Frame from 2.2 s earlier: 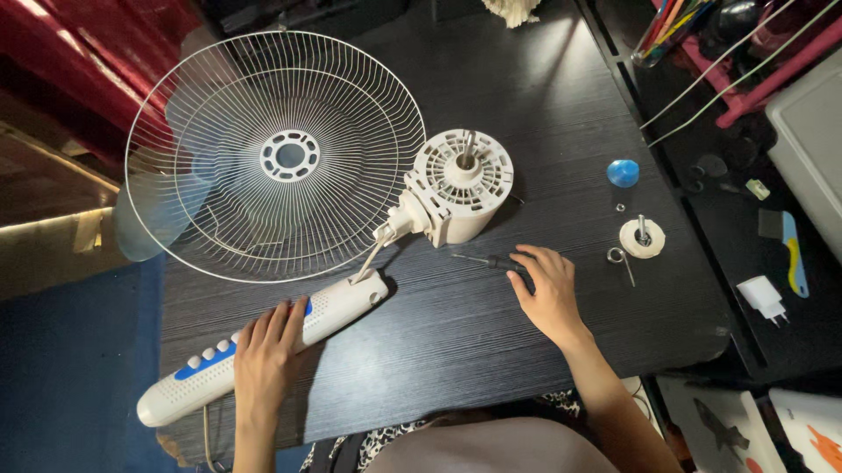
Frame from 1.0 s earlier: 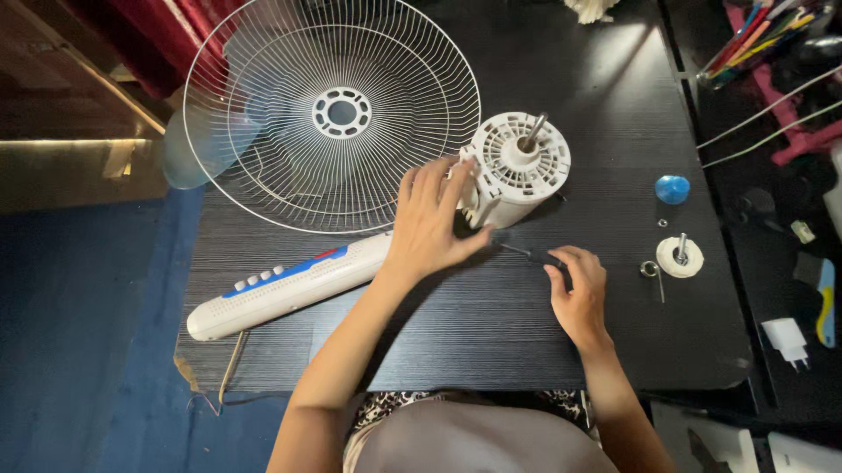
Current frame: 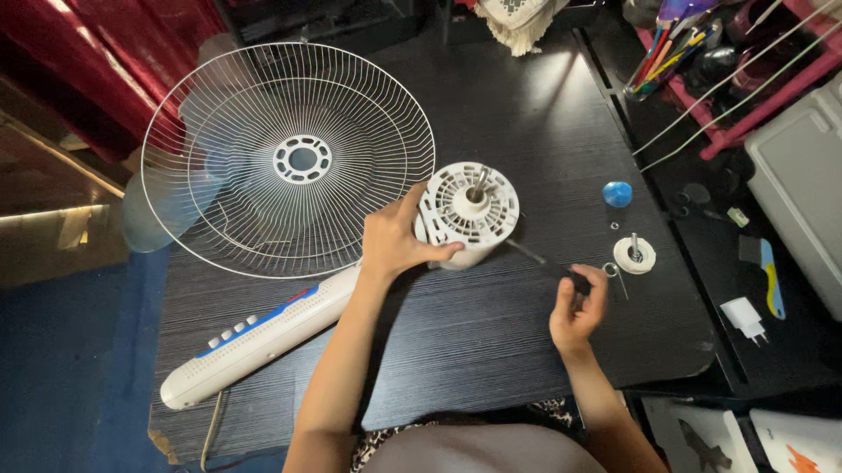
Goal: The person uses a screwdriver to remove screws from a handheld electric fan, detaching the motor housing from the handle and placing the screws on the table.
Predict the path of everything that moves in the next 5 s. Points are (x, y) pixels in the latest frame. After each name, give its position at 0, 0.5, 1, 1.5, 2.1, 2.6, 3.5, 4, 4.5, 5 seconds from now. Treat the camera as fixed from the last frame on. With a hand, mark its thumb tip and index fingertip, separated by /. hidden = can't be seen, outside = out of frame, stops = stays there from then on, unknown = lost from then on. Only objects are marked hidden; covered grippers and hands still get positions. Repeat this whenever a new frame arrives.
white fan motor housing: (467, 215) (466, 240) (470, 285) (470, 310) stops
white fan handle with blue button panel: (270, 339) (267, 345) (257, 356) (248, 360) (251, 355) stops
black screwdriver: (550, 267) (562, 259) (561, 266) (554, 267) (551, 270) (551, 269) (556, 262) (553, 265) (552, 270) (607, 273)
left hand: (463, 244)/(424, 185) (440, 254)/(423, 206) (439, 301)/(428, 248) (430, 303)/(428, 268) (421, 286)/(428, 265) (416, 283)/(426, 266) (413, 280)/(424, 267) (411, 281)/(423, 264) (412, 283)/(419, 254) (447, 311)/(437, 268)
right hand: (564, 278)/(574, 268) (576, 277)/(595, 271) (575, 279)/(590, 272) (564, 274)/(583, 267) (560, 273)/(579, 266) (560, 273)/(579, 265) (563, 271)/(581, 263) (562, 270)/(583, 260) (565, 269)/(593, 257) (634, 271)/(661, 253)

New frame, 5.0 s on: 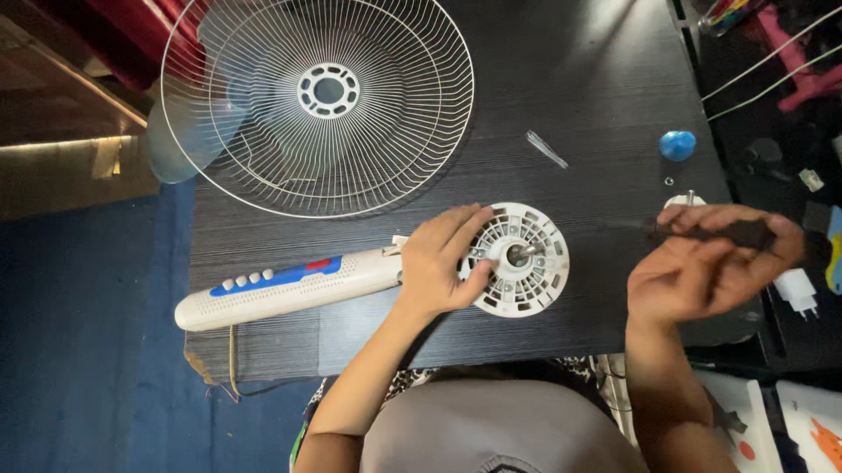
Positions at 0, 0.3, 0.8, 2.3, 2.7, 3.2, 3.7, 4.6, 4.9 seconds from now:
white fan motor housing: (512, 260) (517, 260) (518, 256) (514, 252) (515, 251) (498, 224) stops
black screwdriver: (691, 231) (659, 267) (663, 293) (559, 233) (559, 232) (543, 202) (531, 197) hidden hidden
left hand: (494, 258)/(488, 211) (484, 249)/(485, 216) (481, 246)/(492, 222) (480, 244)/(487, 220) (477, 244)/(486, 220) (462, 216)/(473, 194) (461, 216)/(472, 194) (456, 220)/(469, 200) (454, 219)/(467, 201)
right hand: (720, 232)/(758, 213) (715, 287)/(715, 252) (706, 318)/(694, 285) (545, 215)/(553, 214) (546, 216)/(551, 215) (531, 186)/(534, 188) (515, 189)/(522, 185) (644, 218)/(640, 254) (676, 216)/(660, 265)

